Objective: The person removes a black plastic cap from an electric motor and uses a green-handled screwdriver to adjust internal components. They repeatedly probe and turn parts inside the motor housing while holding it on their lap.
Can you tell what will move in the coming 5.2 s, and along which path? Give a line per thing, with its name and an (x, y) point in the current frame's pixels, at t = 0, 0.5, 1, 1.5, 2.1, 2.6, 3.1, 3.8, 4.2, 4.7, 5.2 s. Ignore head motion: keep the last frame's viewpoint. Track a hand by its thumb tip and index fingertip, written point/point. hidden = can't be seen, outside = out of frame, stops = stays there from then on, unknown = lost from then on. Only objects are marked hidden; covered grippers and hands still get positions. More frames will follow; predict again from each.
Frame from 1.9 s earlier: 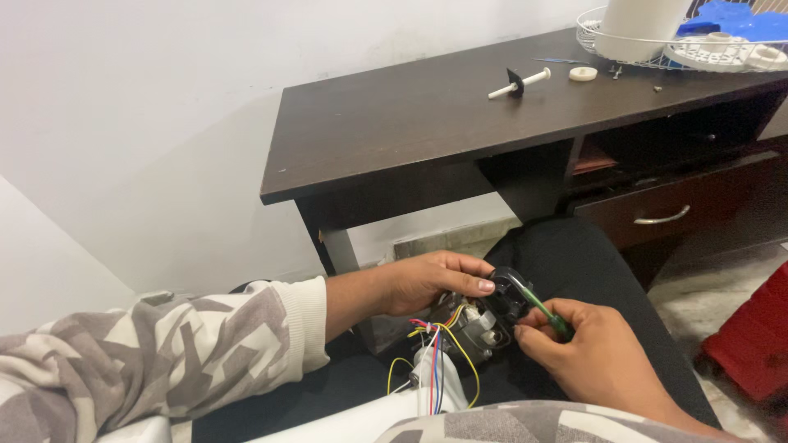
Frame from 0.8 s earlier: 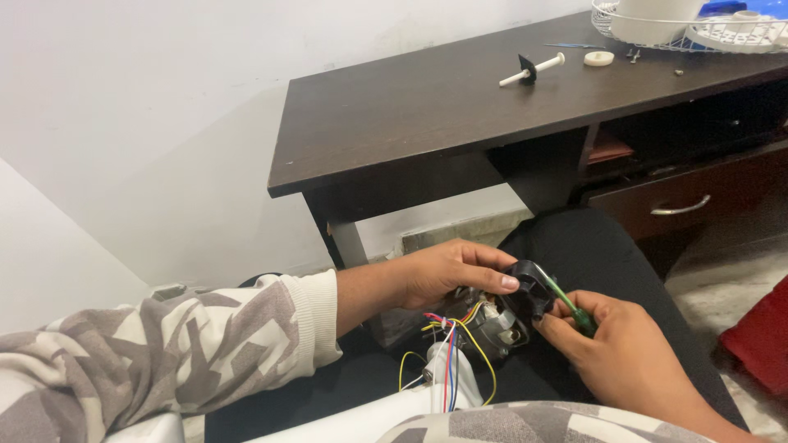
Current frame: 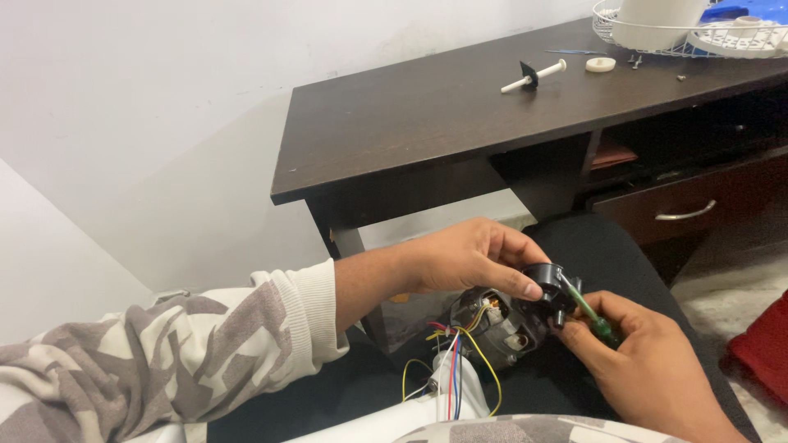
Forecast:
black plastic cap: (550, 289) (582, 258) (569, 238) (574, 197) (474, 97) (462, 104) (581, 77) (597, 55) stops
green-handled screwdriver: (589, 311) (647, 281) (639, 255) (643, 202) (624, 55) (573, 20) (630, 55) (667, 17) (623, 264) (617, 326) (611, 340)
left hand: (531, 293)/(549, 282) (556, 270)/(570, 252) (552, 254)/(557, 242) (559, 224)/(562, 206) (448, 115)/(467, 92) (436, 108)/(463, 90) (487, 138)/(491, 102) (546, 351)/(542, 293) (514, 334)/(519, 298) (497, 331)/(511, 300) (488, 326)/(503, 300)
right hand: (563, 325)/(571, 329) (608, 291)/(602, 289) (599, 266)/(596, 265) (618, 217)/(626, 222) (629, 83)/(639, 61) (558, 36)/(552, 38) (581, 85)/(604, 71) (629, 27)/(649, 28) (647, 312)/(632, 277) (598, 318)/(605, 324) (594, 338)/(598, 343)

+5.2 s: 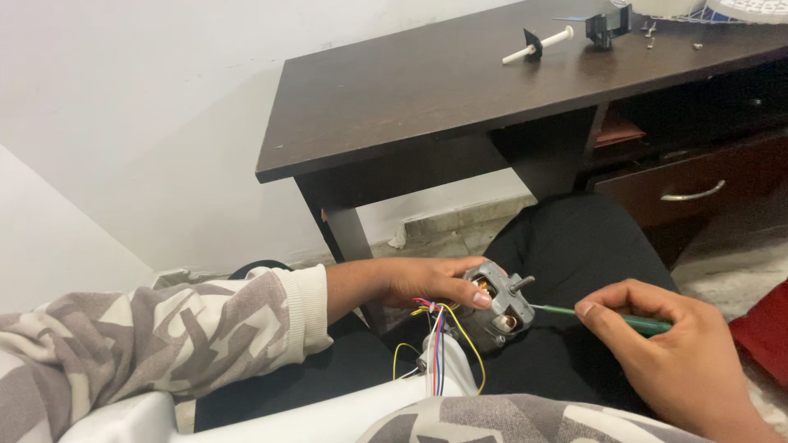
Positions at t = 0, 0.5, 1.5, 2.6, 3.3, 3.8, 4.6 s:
green-handled screwdriver: (609, 319) (604, 315) (603, 315) (660, 274) (614, 346) (660, 292) (632, 300)
grey metal electric motor: (495, 304) (495, 301) (493, 301) (494, 298) (498, 302) (521, 211) (468, 296)
white plastic fan stand: (314, 416) (314, 416) (314, 416) (314, 416) (314, 416) (286, 388) (326, 402)
left hand: (485, 303)/(502, 280) (483, 299)/(502, 280) (483, 298)/(501, 280) (479, 300)/(491, 255) (514, 355)/(469, 293) (518, 160)/(528, 203) (462, 254)/(482, 298)
right hand: (592, 316)/(597, 322) (589, 311)/(592, 321) (590, 311)/(587, 314) (657, 285)/(653, 263) (613, 347)/(606, 338) (697, 307)/(687, 287) (650, 308)/(637, 291)

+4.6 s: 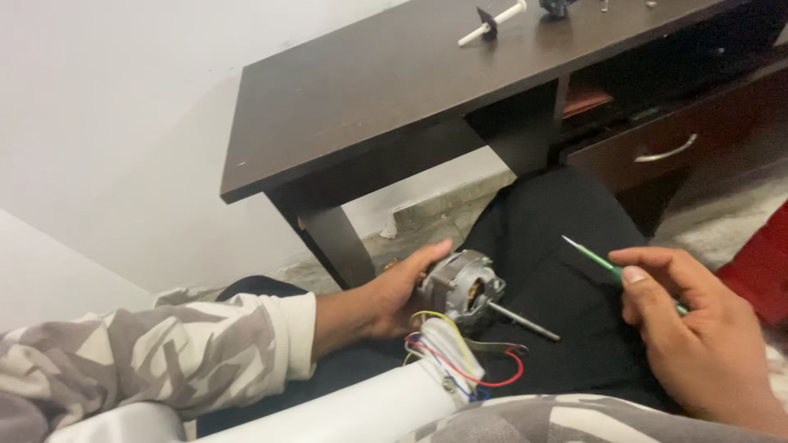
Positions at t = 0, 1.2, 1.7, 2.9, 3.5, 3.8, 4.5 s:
green-handled screwdriver: (618, 271) (611, 277) (597, 282) (552, 269) (509, 267) (532, 268) (525, 260)
grey metal electric motor: (458, 287) (476, 294) (474, 300) (470, 299) (455, 300) (453, 303) (450, 294)
white plastic fan stand: (320, 416) outside stops
left hand: (446, 246)/(474, 286) (456, 252)/(486, 309) (451, 265)/(437, 325) (452, 262)/(448, 330) (452, 257)/(460, 297) (459, 257)/(451, 286) (460, 300)/(428, 278)
right hand: (636, 276)/(622, 261) (615, 292)/(612, 270) (602, 293)/(592, 262) (546, 279)/(528, 254) (493, 291)/(514, 295) (510, 304)/(522, 290) (519, 300)/(534, 296)

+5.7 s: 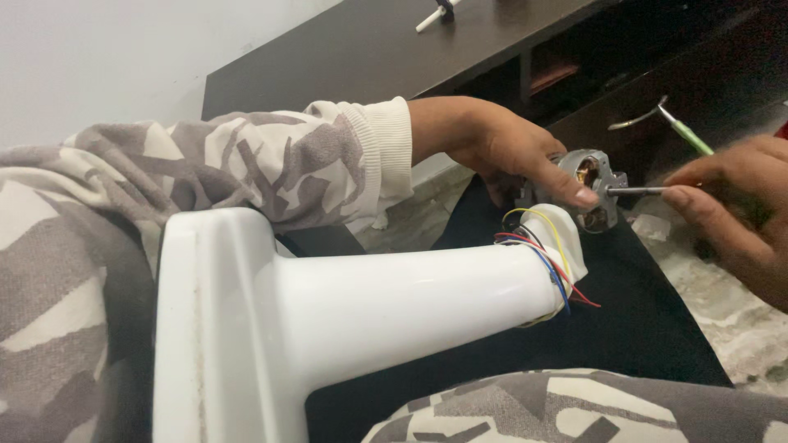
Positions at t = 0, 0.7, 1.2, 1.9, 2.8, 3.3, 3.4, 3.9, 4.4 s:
green-handled screwdriver: (699, 145) (726, 172) (715, 178) (730, 176) (640, 266) (625, 244) (624, 230) (647, 222) (680, 206)
grey metal electric motor: (576, 191) (584, 200) (586, 207) (583, 207) (550, 207) (548, 191) (551, 169) (565, 208) (547, 199)
white plastic fan stand: (339, 317) (339, 317) (339, 317) (339, 317) (339, 317) (287, 322) (265, 311) (325, 259) (325, 259)
left hand: (588, 198)/(567, 172) (582, 220)/(568, 185) (580, 225)/(565, 188) (572, 224)/(561, 185) (543, 171)/(518, 202) (566, 182)/(550, 196) (575, 179)/(550, 163) (565, 253)/(530, 213) (533, 214)/(534, 160)
right hand: (677, 197)/(679, 192) (678, 220)/(681, 218) (714, 215)/(705, 243) (703, 228)/(701, 243) (610, 295)/(625, 303) (594, 286)/(615, 289) (599, 275)/(622, 280) (645, 226)/(661, 201) (664, 202)/(665, 202)

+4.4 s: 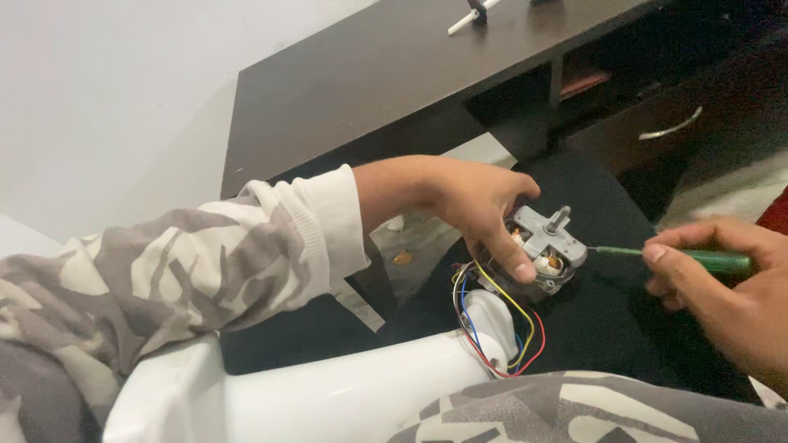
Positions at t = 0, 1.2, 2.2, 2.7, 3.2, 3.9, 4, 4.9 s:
green-handled screwdriver: (677, 256) (613, 264) (630, 241) (629, 262) (627, 259) (629, 275) (685, 246) (593, 255)
grey metal electric motor: (539, 250) (538, 263) (531, 266) (519, 280) (522, 281) (521, 287) (522, 282) (517, 282)
left hand: (524, 274)/(526, 200) (527, 316)/(522, 275) (523, 308)/(520, 252) (516, 328)/(523, 276) (515, 328)/(507, 273) (516, 336)/(512, 285) (513, 330)/(506, 276) (508, 326)/(507, 270)
right hand: (661, 252)/(662, 249) (622, 262)/(636, 278) (595, 265)/(617, 252) (588, 271)/(598, 265) (596, 273)/(607, 264) (608, 254)/(591, 271) (614, 241)/(599, 255) (562, 291)/(569, 278)

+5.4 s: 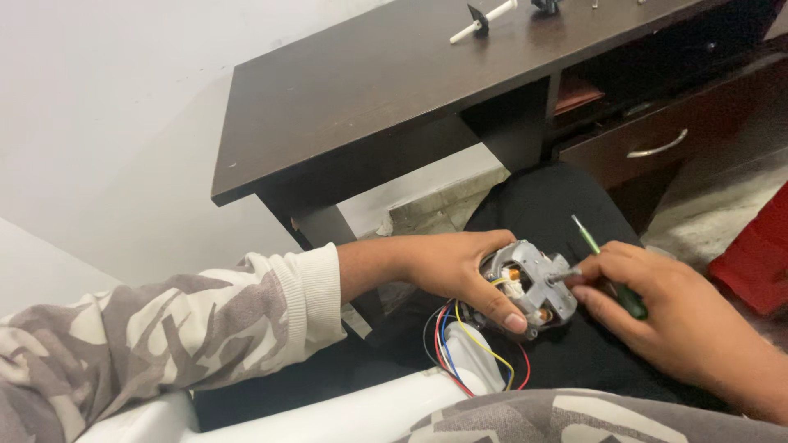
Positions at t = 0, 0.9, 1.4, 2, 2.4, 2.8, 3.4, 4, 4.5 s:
green-handled screwdriver: (607, 267) (662, 265) (648, 268) (639, 257) (638, 267) (641, 264) (635, 256) (632, 254) (623, 246)
left hand: (519, 331)/(522, 276) (538, 258)/(515, 267) (544, 260)/(525, 269) (540, 260)/(524, 272) (538, 258)/(521, 276) stops
right hand: (581, 299)/(582, 281) (653, 261)/(646, 275) (638, 259)/(638, 277) (631, 256)/(629, 265) (619, 263)/(625, 270) (626, 254)/(634, 261) (624, 250)/(631, 250) (619, 248)/(626, 238) (614, 251)/(634, 195)

